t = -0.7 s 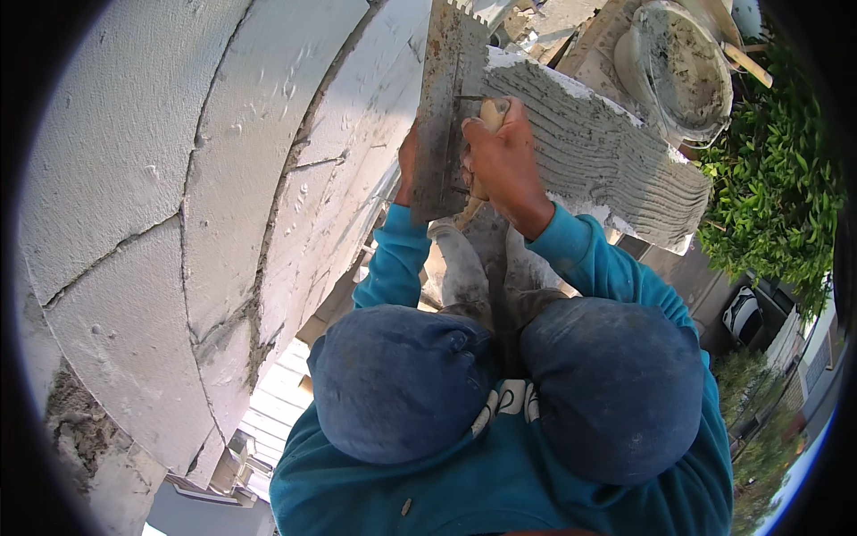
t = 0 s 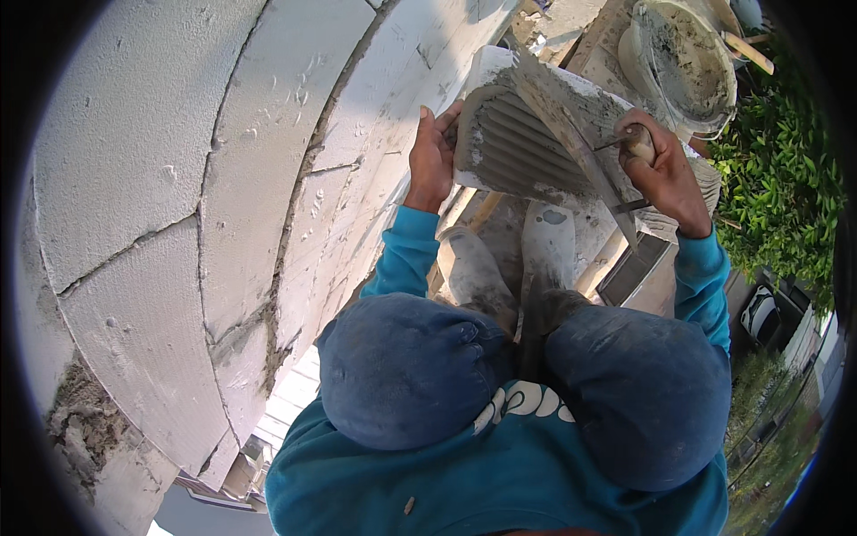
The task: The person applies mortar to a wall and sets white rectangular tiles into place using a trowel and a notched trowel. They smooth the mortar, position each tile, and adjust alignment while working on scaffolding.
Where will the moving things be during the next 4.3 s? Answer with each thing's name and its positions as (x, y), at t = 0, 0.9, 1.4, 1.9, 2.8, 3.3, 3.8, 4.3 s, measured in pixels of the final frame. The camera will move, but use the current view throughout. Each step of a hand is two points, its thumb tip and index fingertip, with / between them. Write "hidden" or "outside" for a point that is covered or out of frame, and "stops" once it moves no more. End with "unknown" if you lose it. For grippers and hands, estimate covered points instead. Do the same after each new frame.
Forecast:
notched steel trowel with wooden handle: (587, 145) (522, 123) (619, 185) (638, 221) (569, 243) (710, 246) (660, 213) (502, 172)
left hand: (421, 109)/(466, 106) (399, 112)/(462, 105) (395, 110)/(460, 104) (397, 111)/(456, 106) (407, 110)/(441, 112) (411, 109)/(444, 113) (405, 111)/(444, 112) (413, 106)/(457, 108)
right hand: (629, 165)/(611, 128) (524, 101)/(517, 106) (649, 168)/(642, 168) (665, 217)/(660, 210) (586, 267)/(592, 256) (719, 249)/(720, 254) (670, 220)/(670, 223) (534, 177)/(542, 163)

